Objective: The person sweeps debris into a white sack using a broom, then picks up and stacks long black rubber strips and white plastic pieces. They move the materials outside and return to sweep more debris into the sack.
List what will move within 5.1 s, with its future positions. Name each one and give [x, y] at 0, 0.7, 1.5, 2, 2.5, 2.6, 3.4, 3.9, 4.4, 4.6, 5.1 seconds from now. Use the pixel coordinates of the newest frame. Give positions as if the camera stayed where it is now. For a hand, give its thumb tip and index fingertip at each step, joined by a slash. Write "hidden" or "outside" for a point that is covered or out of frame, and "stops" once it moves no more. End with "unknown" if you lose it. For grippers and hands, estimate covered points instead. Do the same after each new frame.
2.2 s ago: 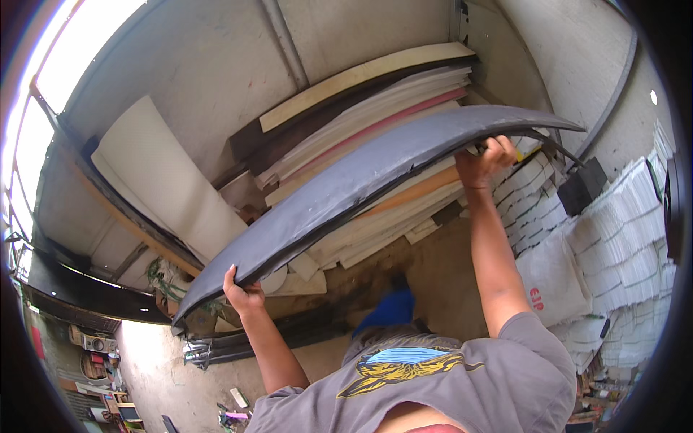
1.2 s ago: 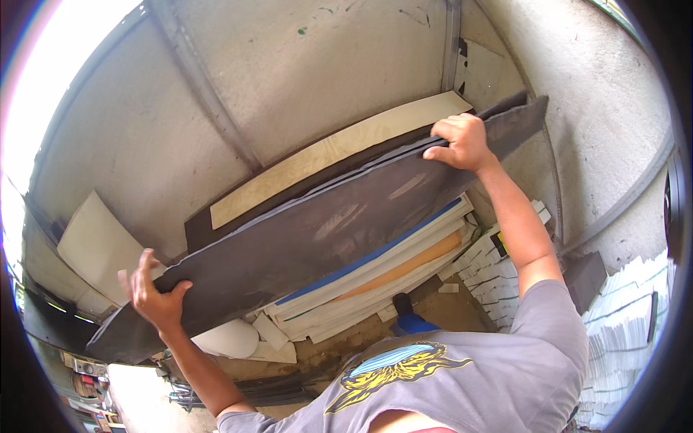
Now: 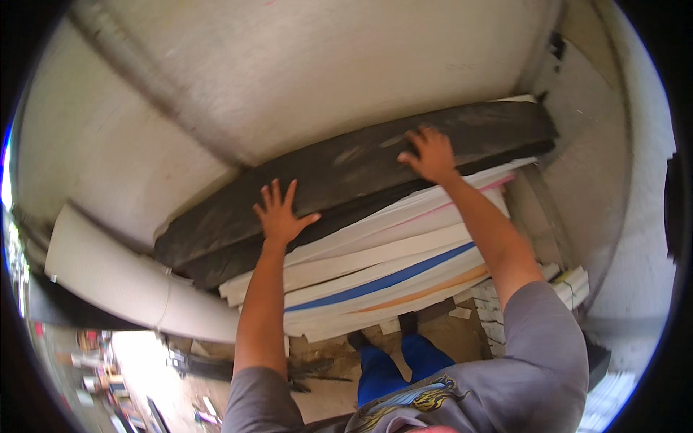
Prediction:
wide dark rubber sheets: [352, 165] [361, 149] [278, 178] [278, 178] [278, 178] [278, 178] [278, 178] [278, 178] hidden hidden hidden
white square plastic piece: hidden hidden [200, 350] [200, 350] [200, 350] [200, 350] [200, 350] [200, 350] [200, 350] [204, 345] [188, 333]
left hand: [316, 218]/[292, 182] [324, 206]/[297, 177] [297, 385]/[288, 380] outside [234, 432]/[238, 430] [226, 431]/[230, 429] [187, 408]/[192, 407] [193, 393]/[193, 390] [209, 372]/[203, 364] [208, 359]/[202, 353] [210, 361]/[205, 355]
right hand: [405, 157]/[411, 133] [441, 154]/[434, 132] [308, 362]/[288, 350] [266, 426]/[250, 418] [229, 422]/[219, 414] [221, 421]/[212, 414] [181, 397]/[177, 388] [188, 377]/[188, 368] [209, 355]/[210, 347] [211, 347]/[214, 339] [192, 332]/[194, 328]

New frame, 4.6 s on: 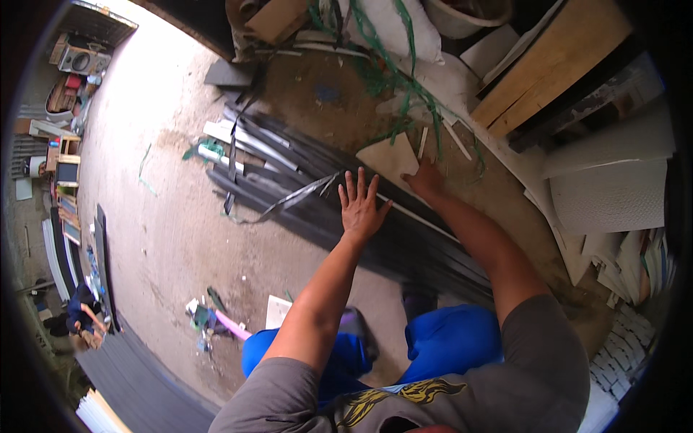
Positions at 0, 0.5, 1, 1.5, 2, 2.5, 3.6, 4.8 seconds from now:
white square plastic piece: [390, 158] [416, 106] outside outside stops
black plastic tie strap: [295, 197] [295, 197] [295, 197] [295, 197] [295, 197] [265, 193] [215, 183] [191, 92]
left hand: [391, 203]/[378, 176] [395, 213]/[379, 185] [392, 211]/[379, 185] [393, 209]/[380, 184] [374, 206]/[350, 191] [270, 171]/[269, 171] [218, 195]/[219, 201] [191, 48]/[187, 37]
right hand: [404, 176]/[421, 162] [440, 114]/[446, 108] [490, 10]/[485, 10] [435, 91]/[440, 86] [414, 231]/[426, 206] [354, 208]/[347, 174] [352, 233]/[348, 184] [360, 253]/[338, 227]

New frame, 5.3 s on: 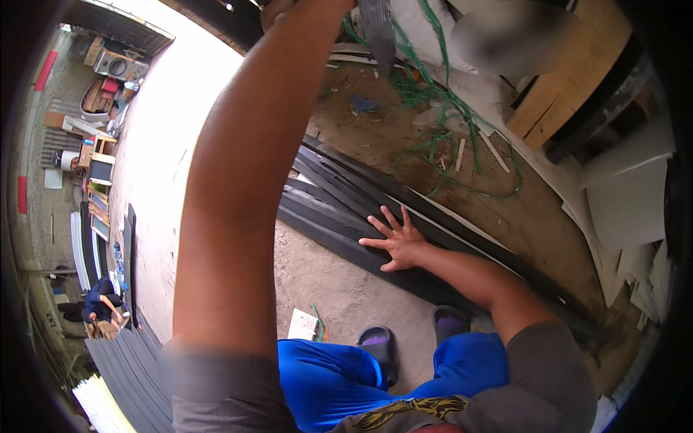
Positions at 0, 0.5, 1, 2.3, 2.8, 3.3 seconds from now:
bundle of long black and white strips: [406, 238] [406, 238] [406, 238] [388, 216] [395, 222] [404, 228]
black plastic tie strap: [378, 30] [432, 118] [376, 131] outside hidden hidden
left hand: outside [415, 114]/[409, 103] [383, 148]/[379, 148] [379, 173]/[376, 166] [386, 174]/[381, 165] [380, 166]/[374, 160]
right hand: [388, 268]/[367, 239] [404, 201]/[426, 163] [422, 177]/[423, 165] outside outside [497, 118]/[502, 105]

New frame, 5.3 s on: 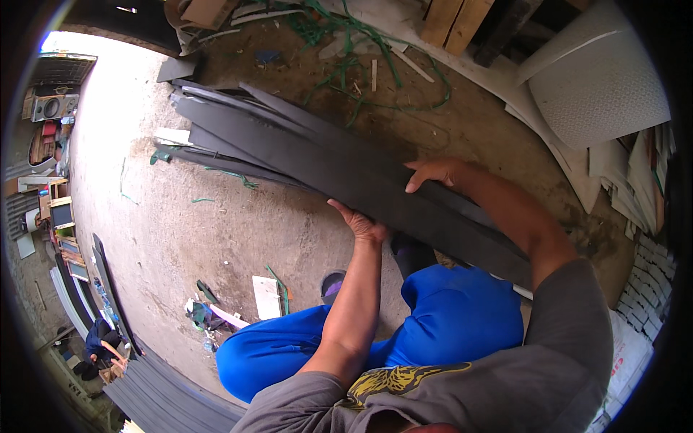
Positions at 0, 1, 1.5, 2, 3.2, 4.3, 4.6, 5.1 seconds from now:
bundle of long black and white strips: [363, 182] [358, 198] [353, 197] [356, 176] hidden hidden hidden hidden
left hand: [324, 203]/[356, 174] [322, 168]/[335, 148] [305, 165]/[316, 145] [325, 158]/[338, 144] [52, 337]/[42, 249] unknown
right hand: [412, 188]/[397, 176] [405, 181]/[407, 194] [435, 190]/[433, 205] [405, 230]/[399, 161] unknown

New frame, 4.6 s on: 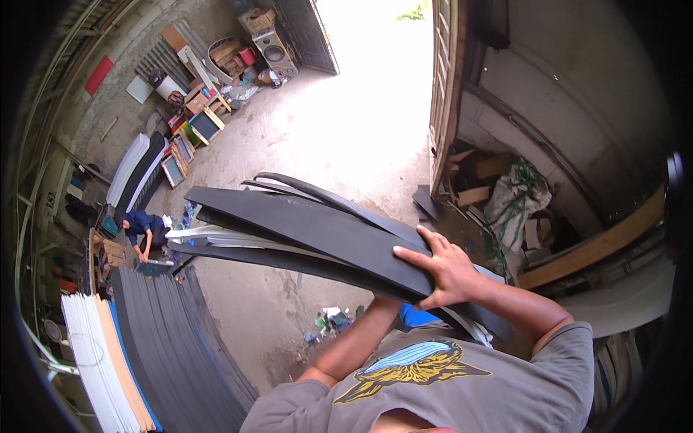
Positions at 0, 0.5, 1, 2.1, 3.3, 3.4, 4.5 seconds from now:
bundle of long black and white strips: [374, 251] [341, 143] [327, 86] [368, 31] [389, 13] [389, 12] [372, 3]
left hand: [380, 251]/[406, 235] [349, 150]/[375, 143] [327, 91]/[353, 91] [370, 37]/[388, 40] [393, 19]/[404, 19] [393, 19]/[404, 18] [376, 10]/[386, 9]
right hand: [422, 305]/[400, 251] [378, 178]/[358, 132] [336, 108]/[337, 77] [364, 38]/[374, 23] [387, 13]/[396, 7] [388, 13]/[396, 6] [371, 2]/outside

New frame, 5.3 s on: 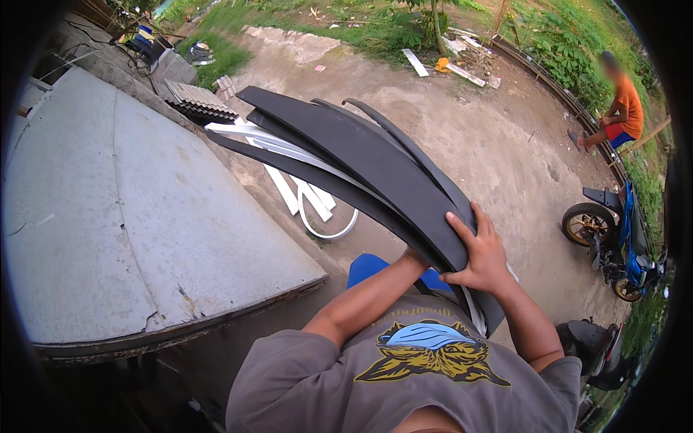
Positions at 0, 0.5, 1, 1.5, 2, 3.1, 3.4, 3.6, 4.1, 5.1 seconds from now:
bundle of long black and white strips: [417, 208] [404, 156] [316, 92] [264, 103] [249, 117] [245, 134] [251, 149] [264, 161] stops
left hand: [434, 209]/[462, 206] [381, 140]/[405, 128] [260, 58]/[280, 48] [209, 64]/[230, 58] [211, 81]/[228, 83] [211, 110]/[223, 109] [220, 135]/[229, 142] [230, 135]/[240, 140] [250, 137]/[259, 141] [314, 151]/[319, 155]
right hand: [449, 275]/[451, 215] [410, 183]/[403, 125] [279, 93]/[280, 50] [231, 94]/[237, 56] [232, 100]/[235, 74] [222, 120]/[225, 103] [230, 134]/[232, 128] [236, 136]/[239, 136] [248, 133]/[248, 136] [298, 153]/[286, 165]

